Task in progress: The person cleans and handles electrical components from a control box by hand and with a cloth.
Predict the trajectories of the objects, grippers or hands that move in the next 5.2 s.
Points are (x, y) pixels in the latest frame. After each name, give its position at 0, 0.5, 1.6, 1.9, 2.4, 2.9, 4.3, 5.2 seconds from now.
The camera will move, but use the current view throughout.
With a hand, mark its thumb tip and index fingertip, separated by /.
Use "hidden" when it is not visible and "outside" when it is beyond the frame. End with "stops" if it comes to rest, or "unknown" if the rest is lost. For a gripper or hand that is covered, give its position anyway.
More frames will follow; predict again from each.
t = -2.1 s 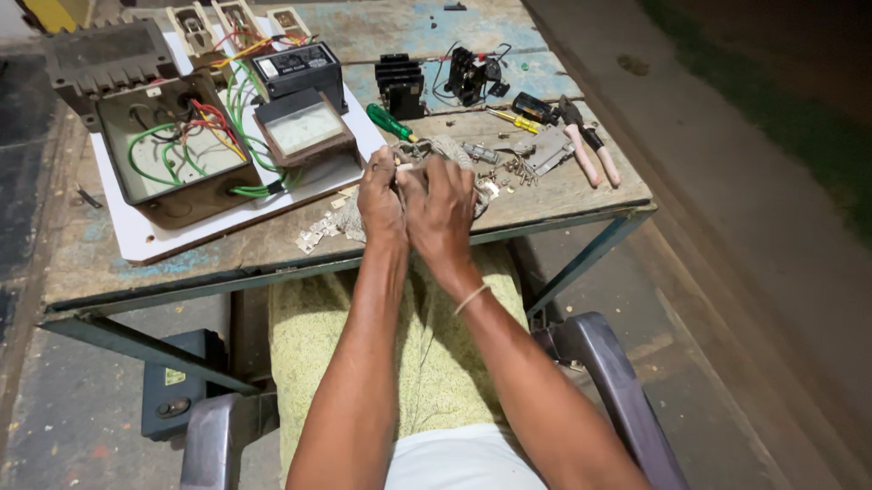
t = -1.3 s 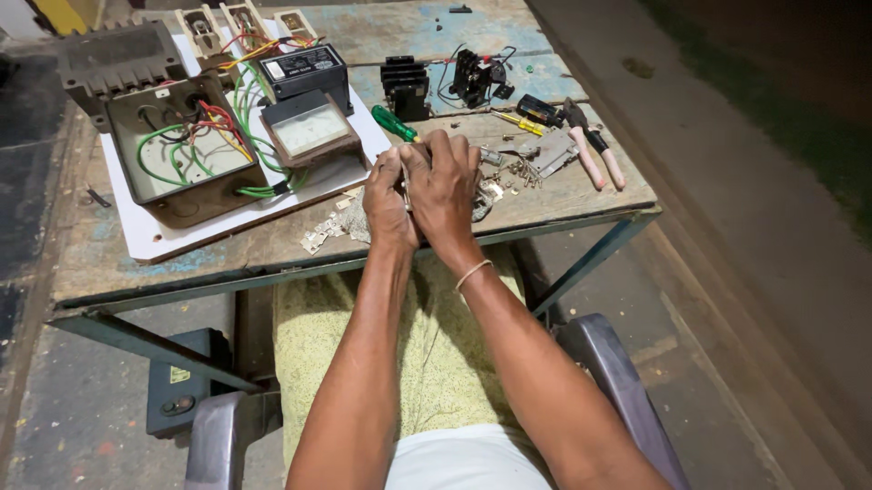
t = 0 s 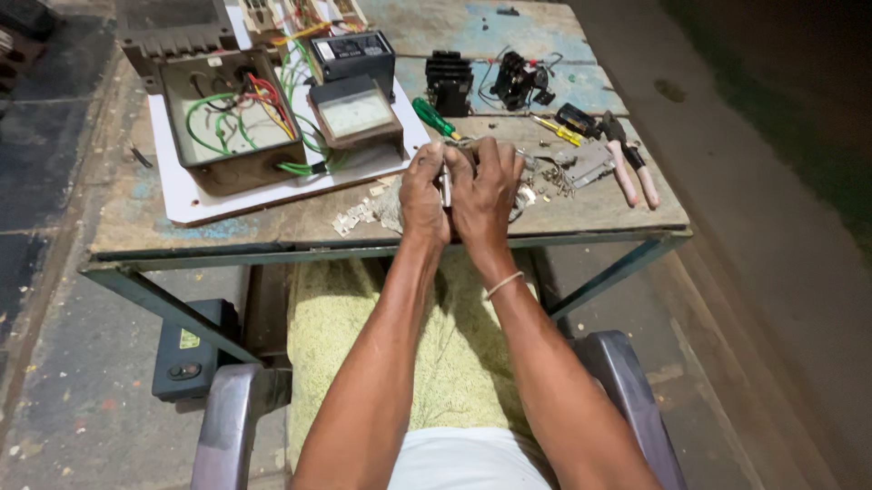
small piece of brown sandpaper: hidden hidden (492, 197) (482, 188) (473, 190) (464, 166) (463, 162) (460, 192)
left hand: (435, 147)/(445, 151) (429, 150)/(447, 146) (459, 180)/(452, 128) (458, 183)/(427, 127) (422, 153)/(428, 156) (431, 160)/(432, 160) (430, 162)/(437, 146) (429, 155)/(441, 155)
right hand: (450, 149)/(472, 158) (451, 146)/(467, 149) (488, 199)/(493, 184) (476, 185)/(473, 174) (480, 179)/(482, 176) (453, 161)/(474, 171) (460, 165)/(477, 173) (451, 188)/(475, 200)

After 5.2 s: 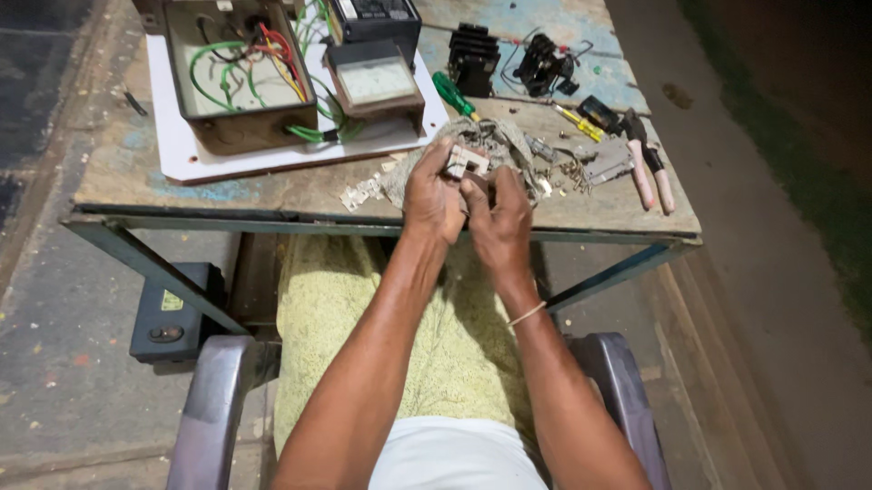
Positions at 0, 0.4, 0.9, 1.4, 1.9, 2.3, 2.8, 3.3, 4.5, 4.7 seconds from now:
small piece of brown sandpaper: (476, 181) (482, 184) (474, 188) (469, 168) (472, 172) (476, 177) (480, 180) (474, 168) (485, 160) (491, 182)
left hand: (446, 139)/(458, 139) (436, 131)/(459, 137) (453, 140)/(479, 135) (455, 140)/(478, 135) (455, 145)/(479, 140) stops
right hand: (467, 175)/(490, 191) (476, 185)/(485, 187) (461, 180)/(479, 188) (465, 176)/(487, 184) (466, 174)/(485, 179) (468, 178)/(488, 188) (467, 180)/(487, 183) (475, 177)/(488, 180) (478, 165)/(498, 170) (481, 177)/(500, 185)

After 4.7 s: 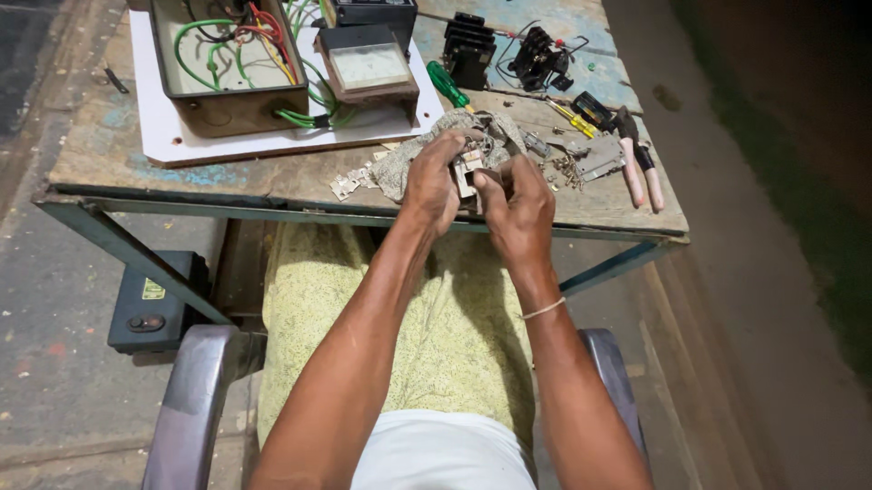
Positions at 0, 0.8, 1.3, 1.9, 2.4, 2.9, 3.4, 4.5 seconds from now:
small white contactor coil with square hole: (467, 173) (467, 171) (464, 176) (461, 177) (461, 171) (461, 166) (459, 162) (449, 159)
small piece of brown sandpaper: (488, 177) (489, 178) (489, 167) (482, 159) (486, 177) (493, 187) (485, 156) (467, 156)
left hand: (457, 138)/(477, 136) (454, 139)/(468, 135) (457, 145)/(477, 143) (455, 141)/(471, 134) (449, 140)/(465, 134) (441, 135)/(463, 129) (443, 136)/(466, 134) (441, 136)/(454, 134)
right hand: (478, 171)/(496, 180) (480, 169)/(499, 180) (480, 166)/(496, 181) (475, 158)/(493, 169) (478, 168)/(497, 179) (487, 181)/(507, 193) (479, 151)/(494, 169) (461, 155)/(477, 163)

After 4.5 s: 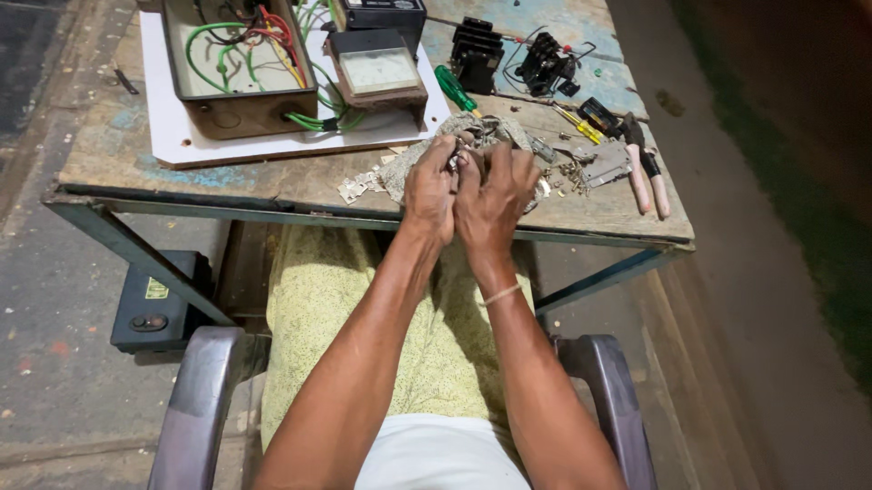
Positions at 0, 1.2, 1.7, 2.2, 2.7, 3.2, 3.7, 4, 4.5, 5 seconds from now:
small white contactor coil with square hole: (455, 162) (453, 157) (455, 156) (451, 155) (452, 156) (456, 156) (464, 169) (465, 174) (464, 180) (468, 182)
small piece of brown sandpaper: (474, 159) (460, 170) (476, 139) (467, 141) (472, 143) (476, 145) (491, 185) (484, 186) (486, 174) (493, 166)
right hand: (468, 159)/(484, 166) (474, 153)/(483, 150) (468, 141)/(485, 151) (466, 144)/(482, 148) (467, 145)/(483, 152) (471, 146)/(488, 157) (491, 174)/(497, 179) (483, 169)/(492, 176) (478, 173)/(489, 178) (483, 165)/(496, 172)

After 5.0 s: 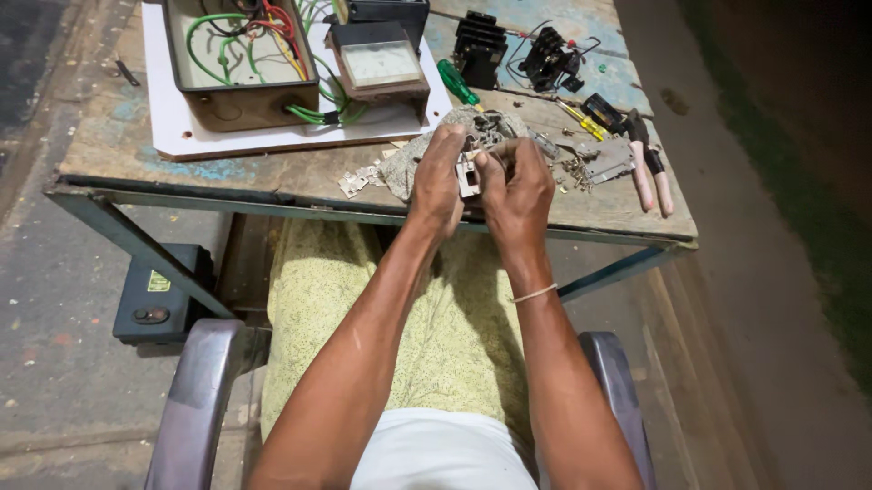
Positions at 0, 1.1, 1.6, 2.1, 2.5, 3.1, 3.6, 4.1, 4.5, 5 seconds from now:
small white contactor coil with square hole: (469, 173) (477, 170) (466, 156) (472, 168) (476, 169) (487, 175) (498, 172) (490, 153) (479, 149) (469, 151)
small piece of brown sandpaper: (495, 157) (508, 200) (509, 195) (489, 204) (488, 212) (511, 211) (528, 206) (534, 178) (511, 168) (494, 164)
left hand: (460, 127)/(466, 138) (464, 172)/(480, 132) (464, 178)/(479, 131) (472, 155)/(478, 143) (481, 143)/(480, 133) (470, 148)/(481, 141) (478, 157)/(498, 135) (459, 135)/(493, 133) (446, 130)/(482, 115) (449, 140)/(483, 114)
right hand: (484, 155)/(497, 162) (517, 177)/(532, 163) (522, 167)/(518, 159) (488, 181)/(483, 163) (491, 172)/(482, 191) (507, 172)/(505, 189) (517, 169)/(516, 189) (533, 159)/(537, 133) (503, 165)/(498, 151) (488, 157)/(490, 151)

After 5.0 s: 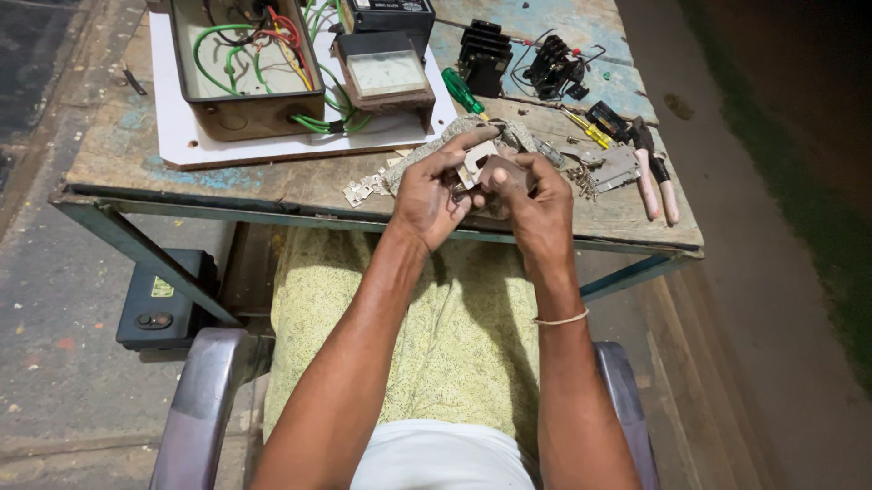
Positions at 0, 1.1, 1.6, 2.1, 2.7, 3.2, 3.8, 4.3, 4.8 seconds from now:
left hand: (458, 152)/(492, 127) (464, 143)/(496, 151) (469, 144)/(496, 149) (464, 140)/(494, 146) (462, 140)/(492, 143) (460, 134)/(494, 148) (455, 130)/(492, 145) (447, 131)/(491, 145) (438, 130)/(489, 143)
right hand: (496, 169)/(498, 162) (477, 170)/(487, 175) (481, 171)/(485, 177) (477, 176)/(482, 184) (479, 169)/(483, 176) (472, 178)/(478, 183) (483, 164)/(485, 168) (482, 175)/(490, 178) (475, 172)/(480, 175)

